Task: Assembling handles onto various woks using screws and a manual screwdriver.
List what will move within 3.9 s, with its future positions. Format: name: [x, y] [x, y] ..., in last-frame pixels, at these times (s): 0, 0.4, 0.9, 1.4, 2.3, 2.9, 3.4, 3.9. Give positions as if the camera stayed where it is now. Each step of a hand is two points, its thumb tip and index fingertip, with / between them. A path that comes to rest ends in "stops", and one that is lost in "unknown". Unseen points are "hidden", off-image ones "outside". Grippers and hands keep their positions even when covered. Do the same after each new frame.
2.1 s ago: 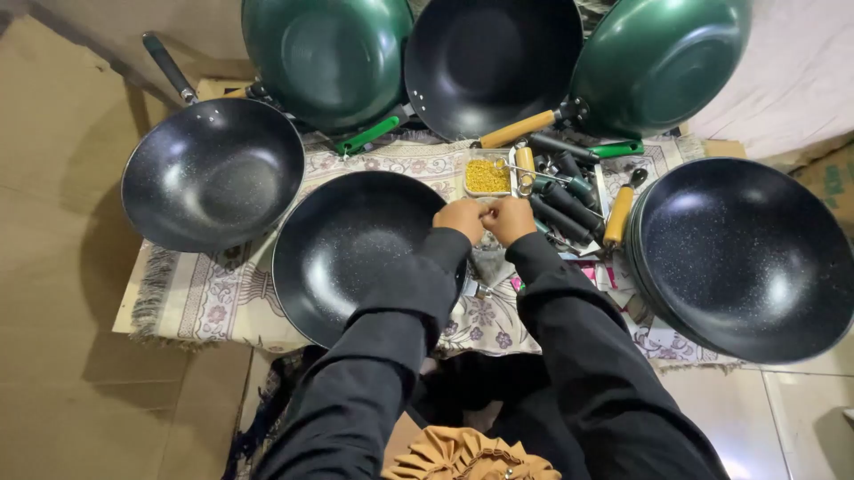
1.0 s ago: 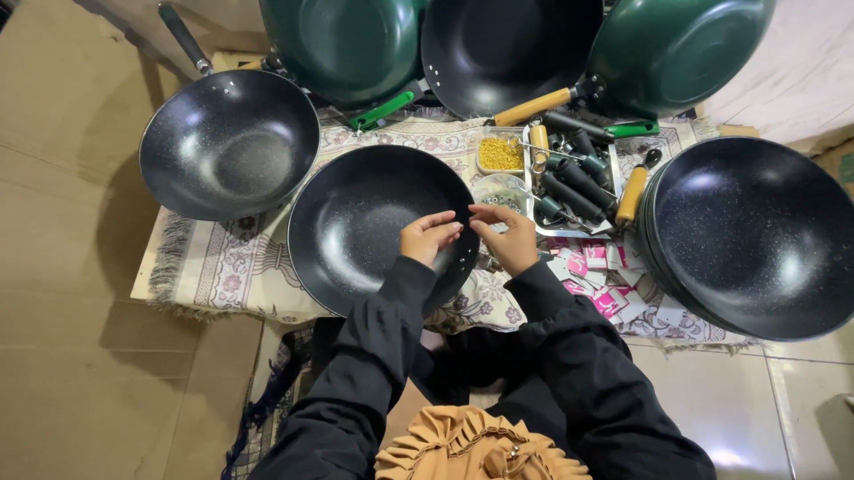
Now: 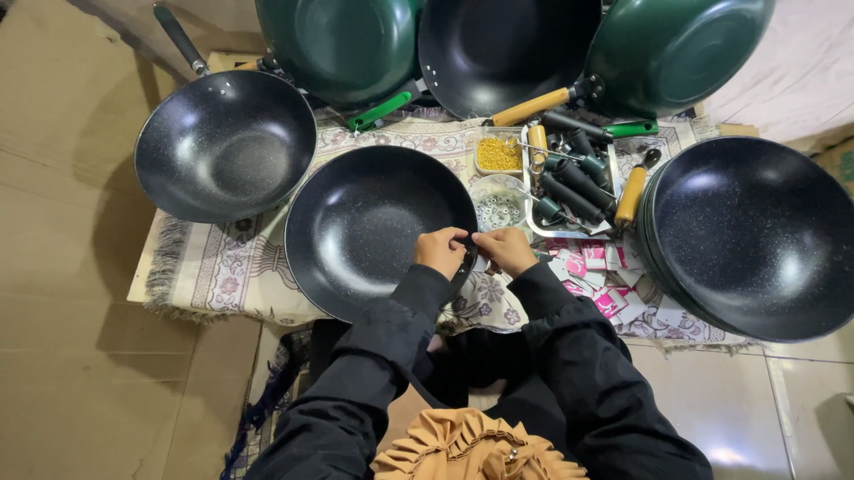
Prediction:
left hand: [457, 246]/[464, 233] [457, 244]/[463, 230] [456, 238]/[460, 222] [457, 239]/[461, 225] [457, 238]/[462, 224] [457, 228]/[459, 214] [488, 194]/[491, 197] [485, 192]/[488, 202]
right hand: [471, 240]/[475, 249] [471, 236]/[473, 242] [471, 232]/[473, 236] [470, 232]/[472, 235] [471, 247]/[474, 230] [504, 215]/[506, 208] [500, 195]/[495, 195] [494, 191]/[491, 197]

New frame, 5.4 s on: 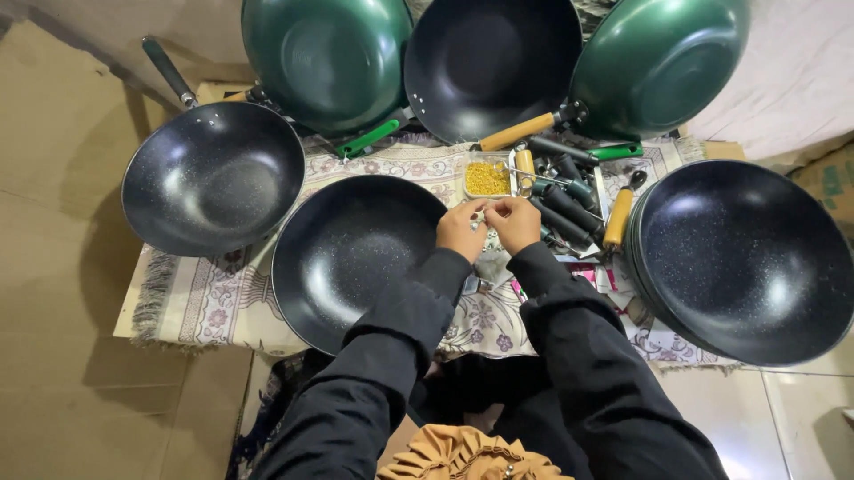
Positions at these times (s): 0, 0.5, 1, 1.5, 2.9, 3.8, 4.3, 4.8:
black wok with green exterior, no handle: [362, 261] [362, 261] [362, 261] [364, 263] [366, 264] [386, 232] stops
shiny metal handle bracket: [470, 284] [470, 284] [470, 284] [470, 284] [466, 286] [434, 271] [434, 275] [435, 280]
left hand: [482, 223]/[486, 201] [483, 236]/[480, 232] [481, 245]/[477, 244] [466, 274]/[455, 248] [453, 305]/[452, 274] [427, 305]/[432, 264] [423, 308]/[429, 266] [422, 312]/[431, 271]
right hand: [488, 212]/[491, 213] [482, 235]/[485, 240] [478, 244]/[476, 249] [474, 248]/[476, 250] [462, 262]/[464, 261] [435, 260]/[439, 247] [439, 260]/[432, 254] [444, 259]/[432, 268]

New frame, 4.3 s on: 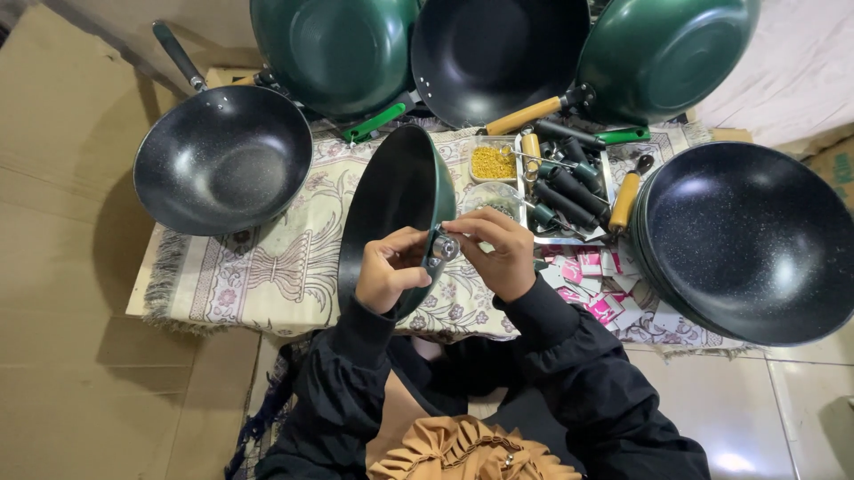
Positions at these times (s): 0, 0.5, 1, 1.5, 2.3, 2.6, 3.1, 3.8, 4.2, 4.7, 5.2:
shiny metal handle bracket: [444, 248] [445, 253] [441, 260] [427, 266] [444, 263] [450, 263] stops
left hand: [434, 279]/[440, 239] [432, 284]/[441, 244] [430, 288]/[439, 249] [419, 297]/[428, 257] [436, 290]/[441, 252] [438, 290]/[446, 251] stops
right hand: [450, 230]/[444, 222] [455, 227]/[444, 235] [444, 240]/[444, 234] [434, 241]/[433, 237] [446, 243]/[454, 235] [451, 241]/[454, 234] [456, 234]/[459, 231] [458, 243]/[449, 239] [465, 245]/[452, 240] [453, 244]/[457, 239] [454, 244]/[457, 240]

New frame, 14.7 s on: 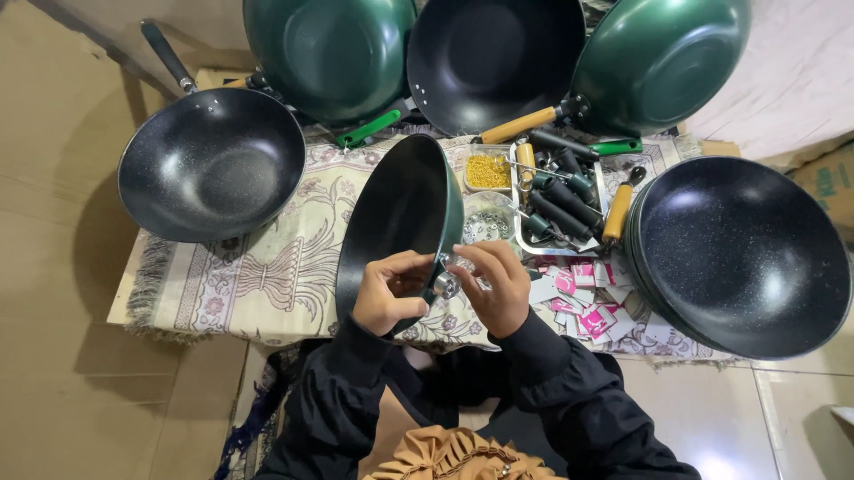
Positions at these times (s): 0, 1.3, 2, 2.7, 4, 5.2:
shiny metal handle bracket: [446, 284] [447, 285] [447, 285] [452, 287] [468, 284] [445, 277]
left hand: [431, 308]/[443, 262] [434, 310]/[441, 256] [438, 311]/[445, 255] [441, 312]/[448, 256] [457, 309]/[458, 260] [427, 300]/[436, 249]
right hand: [452, 261]/[455, 248] [457, 261]/[449, 257] [456, 263]/[451, 260] [460, 264]/[458, 257] [488, 256]/[476, 255] [449, 196]/[448, 208]

